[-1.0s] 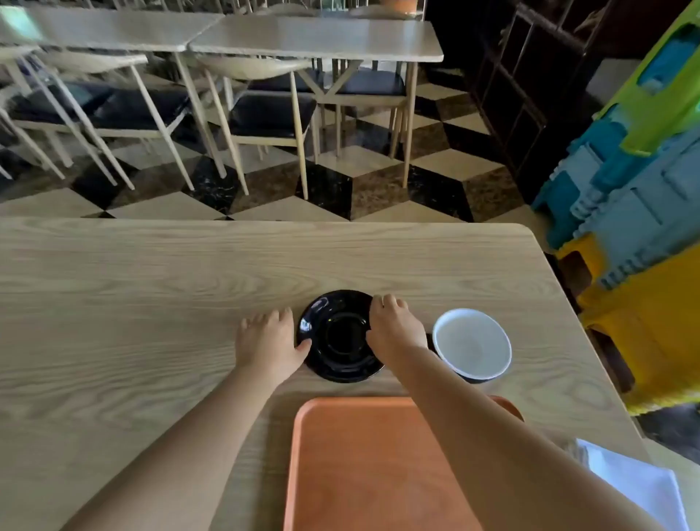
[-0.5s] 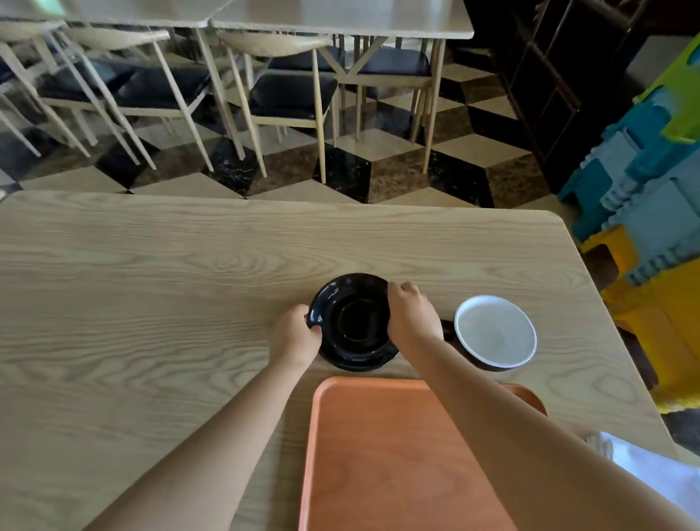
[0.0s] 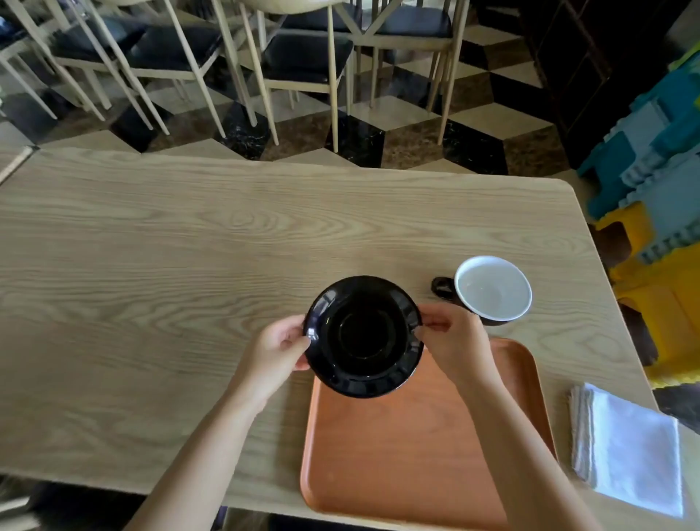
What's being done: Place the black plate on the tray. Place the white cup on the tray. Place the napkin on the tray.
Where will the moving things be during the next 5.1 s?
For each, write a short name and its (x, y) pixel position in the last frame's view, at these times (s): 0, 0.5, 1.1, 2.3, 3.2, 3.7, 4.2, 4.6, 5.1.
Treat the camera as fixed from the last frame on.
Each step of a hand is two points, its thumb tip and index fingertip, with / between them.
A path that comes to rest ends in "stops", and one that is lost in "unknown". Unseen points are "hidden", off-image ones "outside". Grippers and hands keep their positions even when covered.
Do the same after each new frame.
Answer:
black plate: (363, 335) (372, 384) (375, 386) stops
white cup with black handle: (492, 289) (492, 289) (492, 289) (490, 300) (488, 357) (493, 357) stops
folded white napkin: (628, 449) (628, 449) (628, 449) (628, 449) (628, 449) (628, 449) (628, 449) (624, 448) (658, 481)
left hand: (312, 337)/(324, 320) (316, 385)/(342, 358) (321, 361)/(318, 343) (458, 288)/(466, 266) (454, 345)/(459, 322) (458, 342)/(446, 321) (625, 501)/(602, 462) (594, 527)/(576, 473) (618, 473)/(619, 457)
right hand: (416, 333)/(402, 318) (426, 382)/(414, 365) (432, 377)/(427, 363) (535, 306)/(519, 277) (527, 360)/(514, 335) (534, 367)/(526, 349) (655, 489)/(671, 448) (662, 473)/(675, 447) (690, 484)/(679, 472)

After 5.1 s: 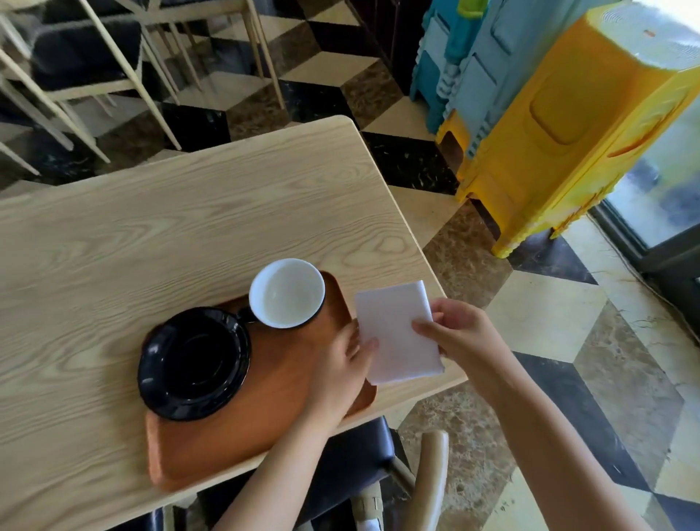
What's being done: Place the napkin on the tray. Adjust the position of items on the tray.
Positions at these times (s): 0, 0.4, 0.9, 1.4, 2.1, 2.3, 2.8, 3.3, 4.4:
black plate: (194, 362) (194, 362) (194, 362) (194, 362) (189, 365) (193, 364) (190, 387) (182, 390) (182, 390)
folded white napkin: (398, 332) (337, 360) (310, 382) stops
left hand: (377, 339)/(383, 327) (307, 368)/(289, 338) (295, 409)/(281, 360) (298, 432)/(300, 391) (199, 430)/(195, 392) (195, 442)/(193, 409) (194, 477)/(191, 434) (191, 445)/(191, 418) (249, 315)/(245, 285)
right hand: (413, 324)/(408, 319) (371, 345)/(371, 317) (338, 382)/(332, 351) (335, 407)/(329, 371) (249, 415)/(242, 383) (249, 418)/(242, 387) (242, 442)/(240, 410) (254, 400)/(249, 378) (318, 294)/(308, 284)

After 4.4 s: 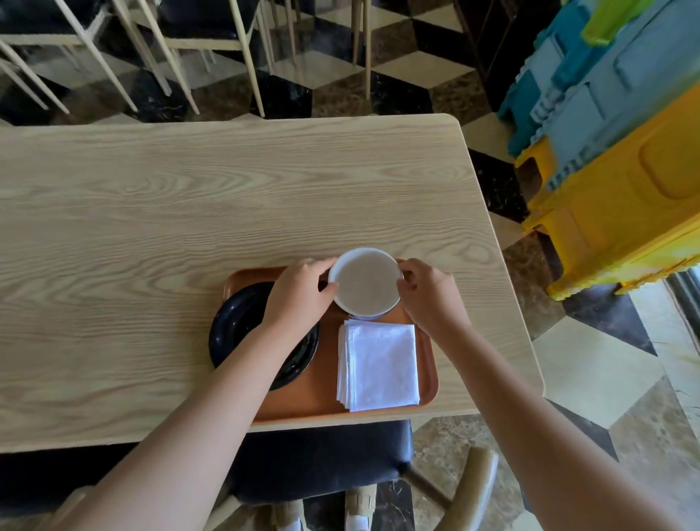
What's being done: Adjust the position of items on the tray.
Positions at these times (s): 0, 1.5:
folded white napkin: (378, 365) (363, 364)
left hand: (333, 283)/(335, 254) (348, 418)/(353, 379)
right hand: (405, 281)/(395, 269) (385, 390)/(383, 360)

